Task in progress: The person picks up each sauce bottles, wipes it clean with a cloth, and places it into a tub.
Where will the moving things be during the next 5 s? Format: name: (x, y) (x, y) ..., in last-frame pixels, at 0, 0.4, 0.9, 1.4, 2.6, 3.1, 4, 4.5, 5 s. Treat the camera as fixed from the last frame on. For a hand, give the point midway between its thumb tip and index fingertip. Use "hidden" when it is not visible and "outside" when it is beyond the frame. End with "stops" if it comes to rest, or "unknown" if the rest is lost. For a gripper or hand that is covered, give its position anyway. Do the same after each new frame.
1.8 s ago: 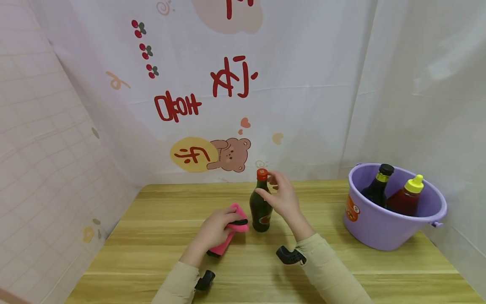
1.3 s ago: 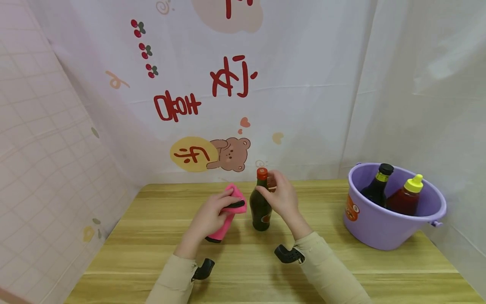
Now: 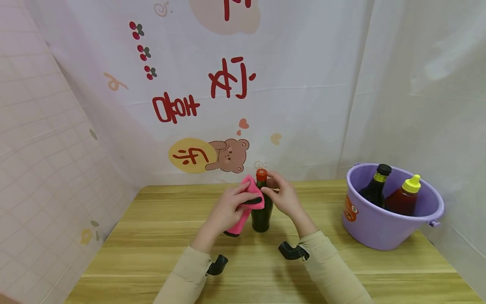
pink cloth with black trim: (245, 209) (245, 214) (244, 221) (243, 226) (242, 238) (240, 237) (241, 201) (246, 202) (244, 208)
left hand: (253, 202) (252, 211) (252, 218) (251, 222) (252, 233) (250, 235) (247, 192) (252, 195) (252, 201)

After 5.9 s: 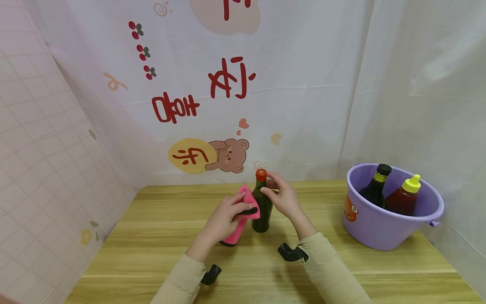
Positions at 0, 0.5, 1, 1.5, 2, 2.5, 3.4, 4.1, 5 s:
pink cloth with black trim: (241, 219) (241, 221) (240, 224) (240, 228) (239, 231) (240, 237) (239, 237) (228, 231) (225, 227)
left hand: (249, 213) (248, 216) (247, 219) (248, 224) (247, 227) (250, 232) (249, 233) (235, 226) (230, 219)

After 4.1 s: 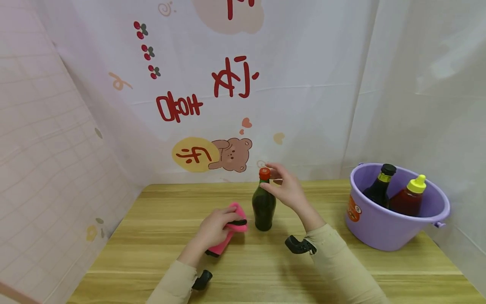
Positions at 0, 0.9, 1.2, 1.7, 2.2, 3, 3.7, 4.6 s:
dark green bottle with red cap: (264, 203) (265, 204) (269, 202) (294, 185) (337, 160) (401, 157) (389, 183) (385, 194)
pink cloth with black trim: (231, 230) (228, 226) (228, 225) (230, 228) (232, 230) (230, 233) (227, 233) (221, 232)
right hand: (263, 175) (264, 177) (271, 177) (302, 156) (358, 123) (434, 111) (405, 157) (392, 177)

